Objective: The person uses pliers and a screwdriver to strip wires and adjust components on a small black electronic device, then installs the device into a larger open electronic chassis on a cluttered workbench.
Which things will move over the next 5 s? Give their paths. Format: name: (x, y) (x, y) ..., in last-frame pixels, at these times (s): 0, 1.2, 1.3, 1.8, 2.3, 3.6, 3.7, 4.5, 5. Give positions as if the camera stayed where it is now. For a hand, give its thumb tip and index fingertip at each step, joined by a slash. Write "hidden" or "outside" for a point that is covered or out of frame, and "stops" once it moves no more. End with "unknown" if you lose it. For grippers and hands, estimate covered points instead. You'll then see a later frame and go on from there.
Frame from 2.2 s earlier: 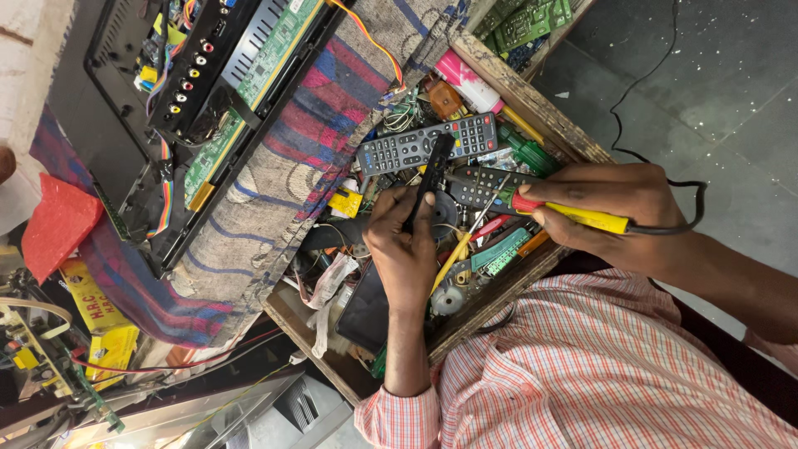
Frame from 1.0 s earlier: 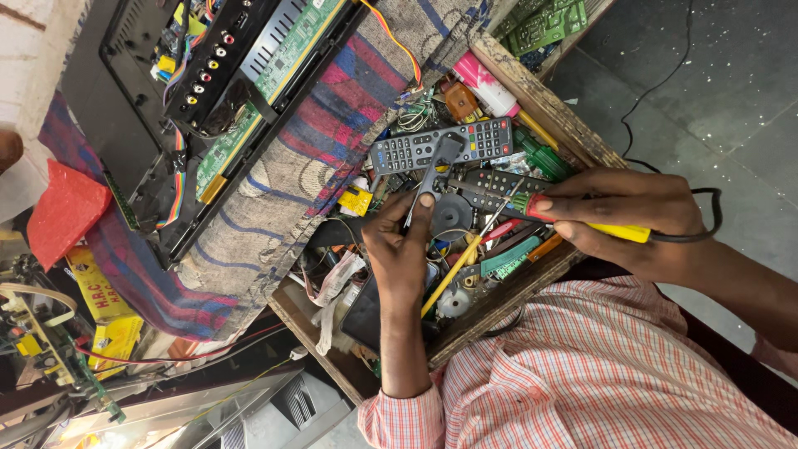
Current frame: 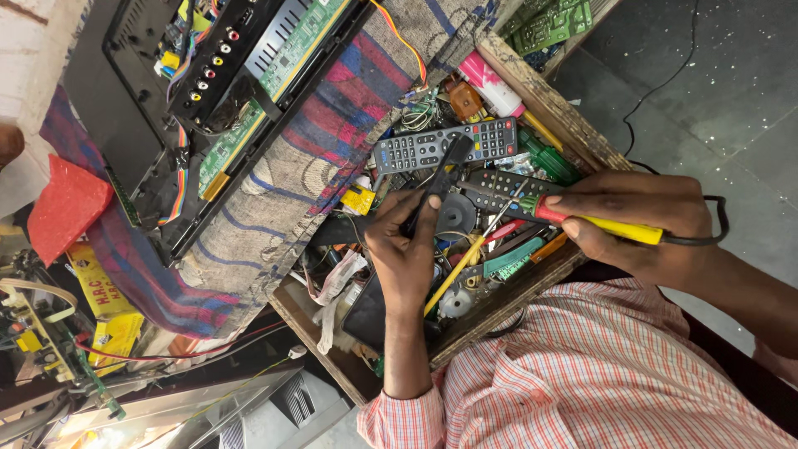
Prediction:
black plastic strip with holes: (443, 175) (439, 183) (418, 204) (387, 254) (412, 259) (359, 286) (365, 292) (335, 315) (315, 321)
yellow and red soldering iron: (580, 221) (703, 102) outside hidden hidden hidden hidden hidden hidden
blue-handled pliers: hidden hidden hidden hidden hidden hidden hidden (505, 176) (533, 172)
left hand: (434, 201)/(427, 190) (436, 202)/(439, 203) (426, 215)/(430, 211) (394, 257)/(391, 237) (397, 292)/(412, 285) (364, 311)/(371, 293) (365, 318)/(369, 298) (337, 330)/(338, 310) (304, 337)/(309, 313)
right hand: (572, 229)/(558, 201) (721, 121)/(701, 80) outside unknown

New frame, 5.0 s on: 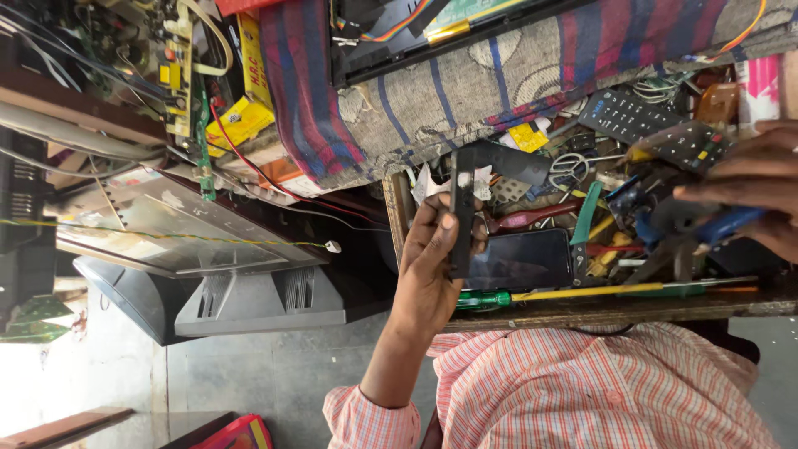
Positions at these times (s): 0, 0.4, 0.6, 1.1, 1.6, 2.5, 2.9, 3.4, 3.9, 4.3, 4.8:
black plastic strip with holes: (463, 212) (479, 208) (494, 211) (502, 200) (497, 215) (520, 236) (525, 244) (526, 245) (528, 252) (511, 258) (526, 243)
blue-handled pliers: (692, 227) (714, 197) (703, 177) (633, 210) (584, 235) (584, 258) (598, 267) (587, 267) (597, 271) (597, 263) (600, 242)
beige wire with white connector: hidden (711, 258) (670, 259) hidden hidden hidden hidden hidden hidden hidden hidden
left hand: (448, 218)/(457, 203) (500, 228)/(463, 205) (513, 230)/(480, 204) (488, 215)/(482, 203) (492, 219)/(490, 208) (496, 247)/(491, 236) (498, 247)/(499, 236) (499, 249)/(501, 239) (504, 253)/(511, 232) (497, 249)/(526, 233) (526, 240)/(543, 217)
right hand: (736, 236)/(691, 196) (719, 232)/(663, 185) (694, 220)/(655, 218) (628, 247)/(610, 226) (580, 265)/(581, 228) (569, 286)/(587, 252) (565, 284)/(575, 232) (571, 287)/(575, 241) (573, 285)/(584, 260) (584, 284)/(566, 232) (606, 266)/(596, 200)

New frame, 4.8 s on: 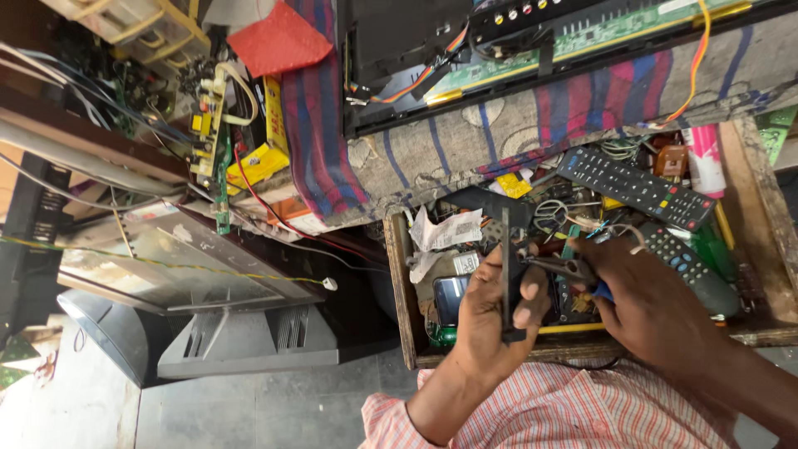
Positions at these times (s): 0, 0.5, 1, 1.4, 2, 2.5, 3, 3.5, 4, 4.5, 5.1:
black plastic strip with holes: (512, 272) (565, 299) (455, 257) (482, 280) (510, 296) (520, 304) (521, 310) (531, 312) (515, 315) stops
blue-handled pliers: (581, 273) (635, 284) (670, 223) (663, 222) (666, 225) stops
orange utility knife: (719, 327) (719, 327) (719, 327) hidden hidden hidden hidden hidden hidden hidden (744, 289)
long yellow screwdriver with green handle: (574, 328) (574, 328) (574, 328) (574, 328) (574, 328) (574, 328) (574, 328) (574, 328) (574, 328) (615, 325) (654, 302)
beige wire with white connector: hidden (651, 203) (659, 195) (678, 190) (638, 208) (672, 336) (686, 294) (703, 242) stops
left hand: (513, 270)/(526, 249) (557, 295)/(576, 283) (434, 247)/(471, 235) (463, 262)/(506, 259) (497, 273)/(531, 271) (502, 280)/(516, 293) (506, 287)/(517, 298) (515, 290)/(526, 303) (501, 301)/(511, 306) (504, 298)/(522, 299) (495, 295)/(513, 306)
right hand: (589, 296)/(573, 234) (640, 284)/(630, 228) (671, 246)/(671, 198) (692, 278)/(670, 244) (675, 294)/(642, 242) (698, 369)/(672, 321) (736, 338)/(727, 294) (694, 376)/(678, 327) (686, 364)/(664, 304) (716, 367)/(703, 334) (727, 275)/(708, 260)

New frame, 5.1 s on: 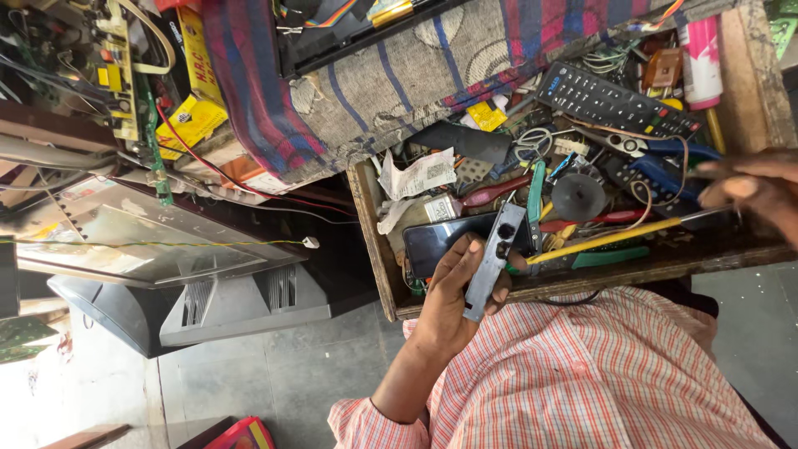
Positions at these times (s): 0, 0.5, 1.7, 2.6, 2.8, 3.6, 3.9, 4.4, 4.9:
black plastic strip with holes: (493, 261) (498, 257) (525, 252) (522, 259) (536, 263) (487, 254) (491, 247) (503, 250) (501, 248)
orange utility knife: (729, 200) (529, 255) (555, 270) (568, 298) (576, 299) (561, 257) (539, 253) (524, 263) hidden
left hand: (469, 241)/(488, 251) (476, 248)/(490, 255) (514, 264)/(527, 239) (507, 261)/(515, 251) (516, 269)/(517, 259) (462, 232)/(491, 243) (467, 232)/(486, 227) (494, 254)/(507, 226) (496, 254)/(501, 220)
right hand: (712, 188)/(693, 174) (541, 272)/(532, 258) (540, 282)/(542, 285) (547, 275)/(534, 294) (551, 277)/(545, 295) (530, 266)/(524, 243) (539, 266)/(535, 267) (521, 269)/(526, 295) (512, 291)/(525, 283)

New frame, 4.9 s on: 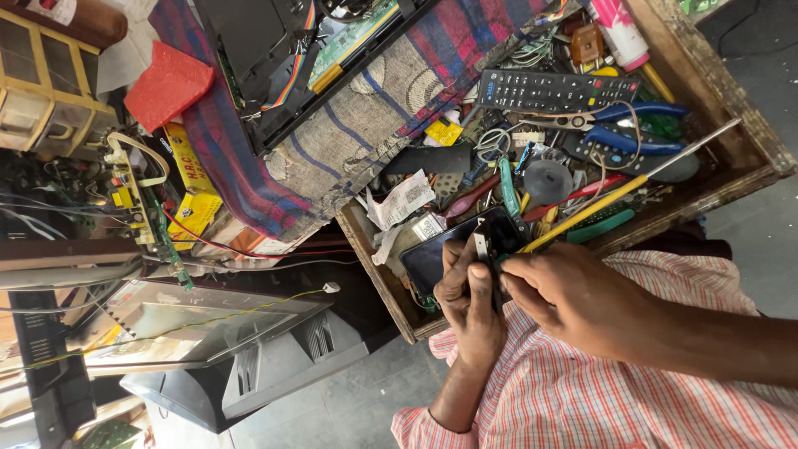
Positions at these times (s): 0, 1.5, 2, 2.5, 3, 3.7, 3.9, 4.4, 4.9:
orange utility knife: hidden (538, 257) (549, 260) (551, 264) (549, 270) (512, 259) stops
left hand: (483, 267)/(482, 233) (446, 250)/(471, 242) (457, 242)/(487, 248) (478, 248)/(473, 234) (481, 253)/(485, 249) (453, 245)/(468, 240) (457, 245)/(473, 237) (461, 246)/(480, 231) (468, 245)/(486, 225)
right hand: (511, 297)/(521, 287) (535, 275)/(533, 251) (521, 261)/(530, 264) (526, 269)/(533, 260) (533, 259)/(544, 283) (535, 284)/(522, 258) (538, 285)/(515, 250) (539, 283)/(517, 249) (540, 286)/(520, 255)

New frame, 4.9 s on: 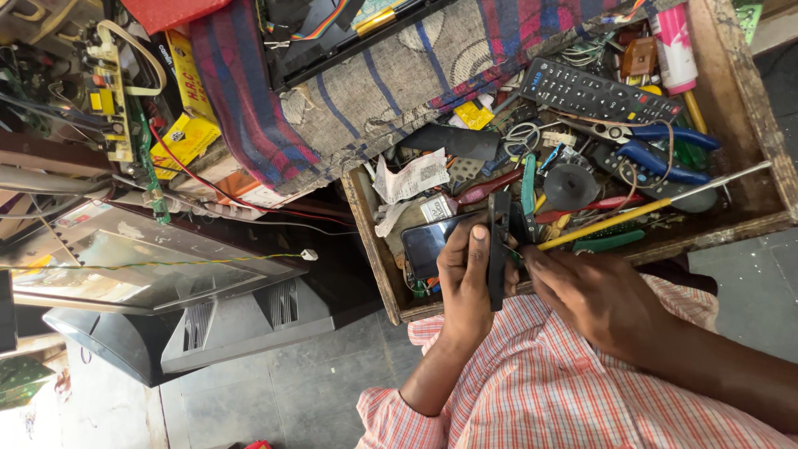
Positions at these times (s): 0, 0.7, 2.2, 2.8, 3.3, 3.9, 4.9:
black plastic strip with holes: (497, 249) (503, 244) (506, 255) (511, 264) (511, 268) (516, 276) (514, 268)
orange utility knife: (517, 254) (527, 246) (541, 248) (564, 265) (572, 260) (570, 263) (553, 266)
left hand: (478, 232)/(498, 216) (486, 235)/(500, 216) (484, 233)/(518, 229) (500, 239)/(532, 243) (502, 240)/(530, 252) (512, 247)/(535, 256) (501, 239)/(530, 248)
right hand: (540, 285)/(527, 251) (539, 274)/(534, 251) (545, 258)/(543, 257) (546, 273)/(550, 274) (553, 265)/(567, 270) (553, 267)/(555, 261) (541, 273)/(535, 262)

